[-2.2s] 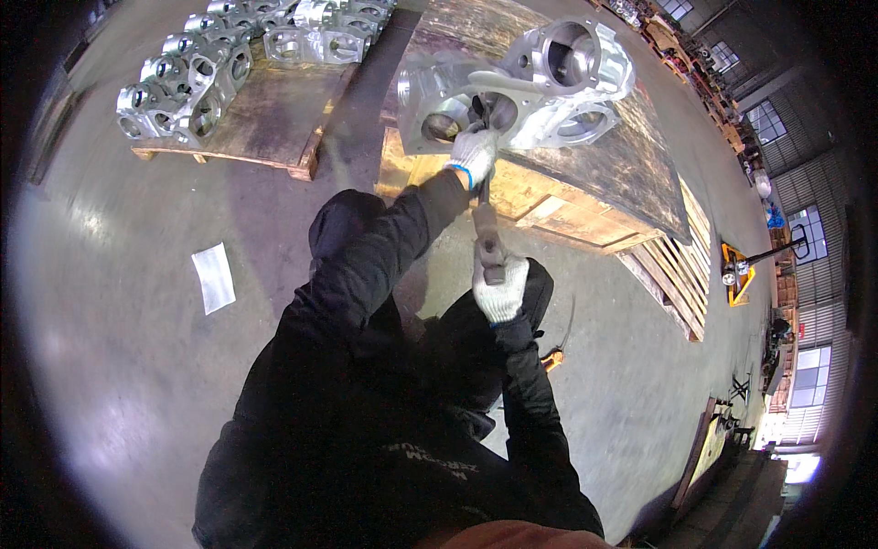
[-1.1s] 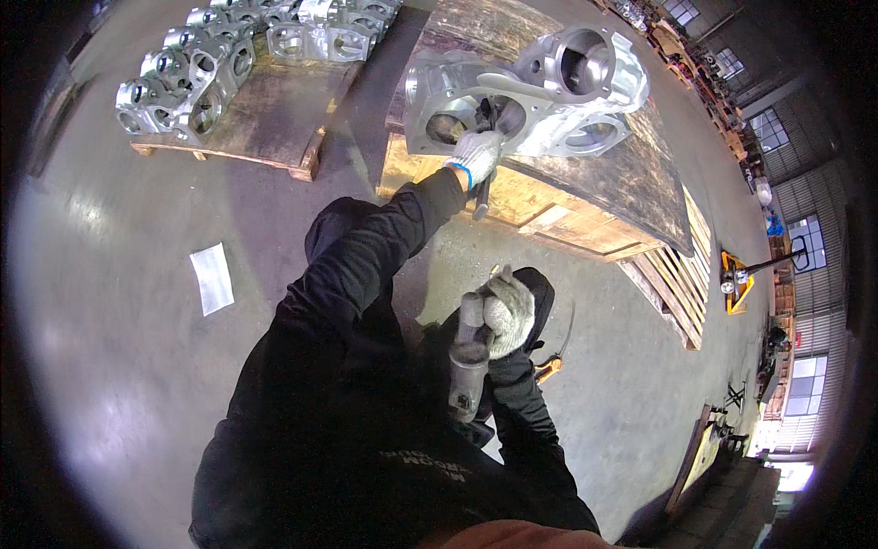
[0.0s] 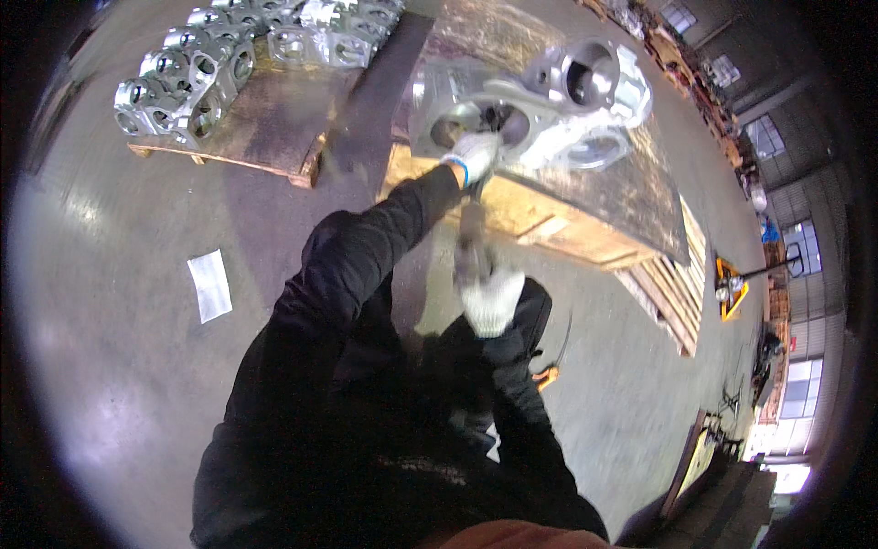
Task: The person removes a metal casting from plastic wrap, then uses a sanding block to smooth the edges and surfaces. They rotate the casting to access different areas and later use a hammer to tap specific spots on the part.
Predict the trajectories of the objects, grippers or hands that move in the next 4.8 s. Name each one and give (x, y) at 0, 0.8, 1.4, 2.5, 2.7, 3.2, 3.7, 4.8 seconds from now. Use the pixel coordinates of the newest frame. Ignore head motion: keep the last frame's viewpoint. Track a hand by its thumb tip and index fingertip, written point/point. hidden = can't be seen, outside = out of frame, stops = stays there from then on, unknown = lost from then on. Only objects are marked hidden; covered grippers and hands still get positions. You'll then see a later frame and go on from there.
ball-peen hammer: (473, 250) (457, 331) (467, 320) (481, 226) (491, 273) (531, 293) (541, 272) (602, 289)
flat steel chisel: (484, 165) (481, 169) (480, 164) (490, 151) (493, 161) (498, 152) (495, 171) (565, 238)
left hand: (499, 147)/(498, 150) (496, 146)/(492, 153) (495, 137)/(491, 143) (495, 132)/(496, 141) (500, 130)/(500, 134) (500, 126)/(500, 130) (490, 132)/(502, 151) (419, 129)/(406, 103)
right hand: (463, 272)/(473, 262) (452, 272)/(462, 262) (453, 269)/(462, 261) (457, 236)/(462, 230) (459, 241)/(462, 243) (485, 245)/(487, 241) (510, 260)/(499, 254) (567, 283)/(557, 280)

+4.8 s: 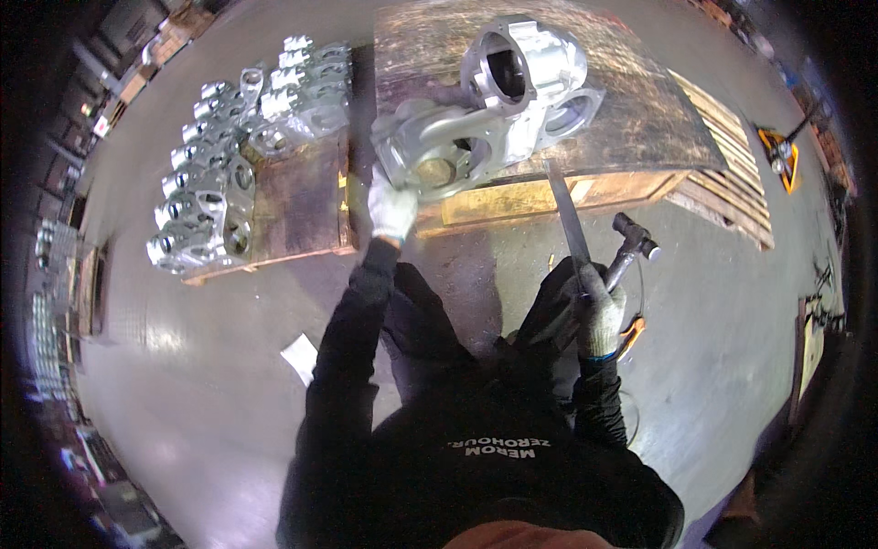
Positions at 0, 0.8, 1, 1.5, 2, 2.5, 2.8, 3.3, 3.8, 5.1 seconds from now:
ball-peen hammer: (623, 261) (629, 206) (630, 198) (629, 214) (619, 215) (703, 305) (639, 291) (657, 308) (689, 337) (651, 344)
flat steel chisel: (571, 226) (582, 188) (588, 185) (580, 192) (556, 200) (570, 203) (567, 203) (566, 190) (564, 180) (560, 180)
silver metal casting: (491, 117) (514, 115) (514, 115) (498, 121) (461, 125) stops
left hand: (408, 180)/(386, 163) (537, 203)/(546, 181) (562, 158)/(579, 143) (514, 115)/(514, 101) (580, 237)/(596, 218) (589, 214)/(602, 196) (592, 218)/(594, 210) (588, 212)/(590, 201) (592, 207)/(589, 193) (577, 208)/(585, 194)
right hand: (586, 270)/(579, 269) (605, 216)/(602, 231) (612, 205)/(607, 218) (606, 222)/(602, 231) (600, 229)/(596, 238) (701, 292)/(683, 310) (620, 288)/(612, 301) (624, 293)/(617, 300) (661, 304)/(651, 322) (591, 283)/(584, 287)

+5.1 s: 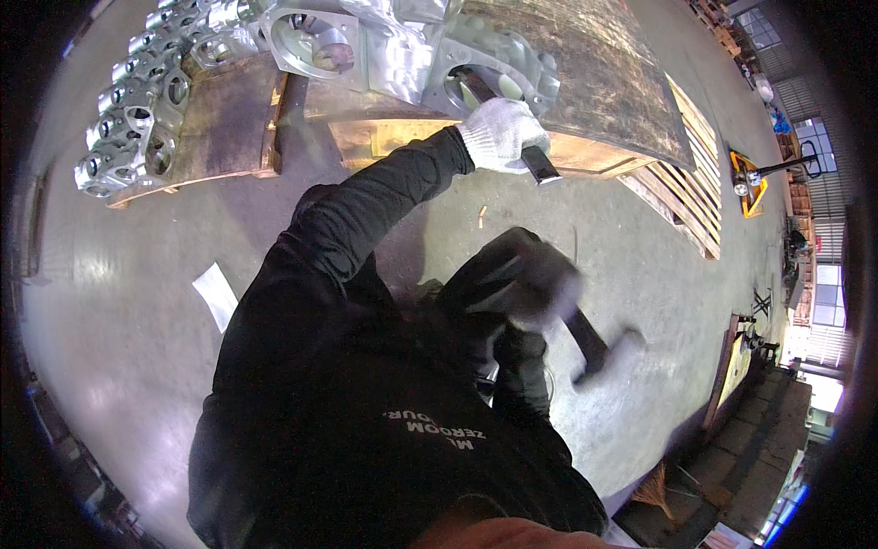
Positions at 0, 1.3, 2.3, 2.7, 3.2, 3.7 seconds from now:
ball-peen hammer: (583, 334) (542, 232) (581, 272) (559, 244) (597, 262) (602, 238)
flat steel chisel: (510, 126) (508, 123) (508, 113) (506, 109) (510, 106) (515, 103)
left hand: (523, 162)/(535, 148) (519, 142)/(531, 136) (522, 136)/(531, 130) (523, 134)/(530, 127) (527, 133)/(534, 124) (530, 125)/(537, 113)
right hand: (523, 249)/(515, 251) (513, 225)/(508, 239) (566, 230)/(546, 246) (567, 228)/(548, 243) (596, 235)/(575, 255) (569, 203)/(557, 218)

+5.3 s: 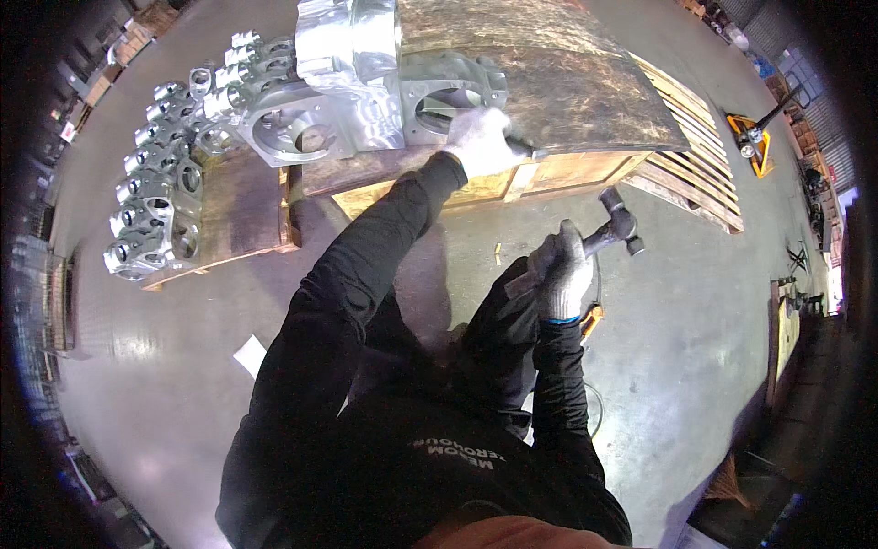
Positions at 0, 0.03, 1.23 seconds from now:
ball-peen hammer: (594, 242) (600, 239) (582, 171)
flat steel chisel: (491, 135) (493, 129) (477, 101)
left hand: (523, 150)/(509, 145) (524, 140)/(511, 135) (512, 106)/(504, 100)
right hand: (565, 225)/(560, 245) (571, 224)/(567, 243) (540, 168)/(541, 189)

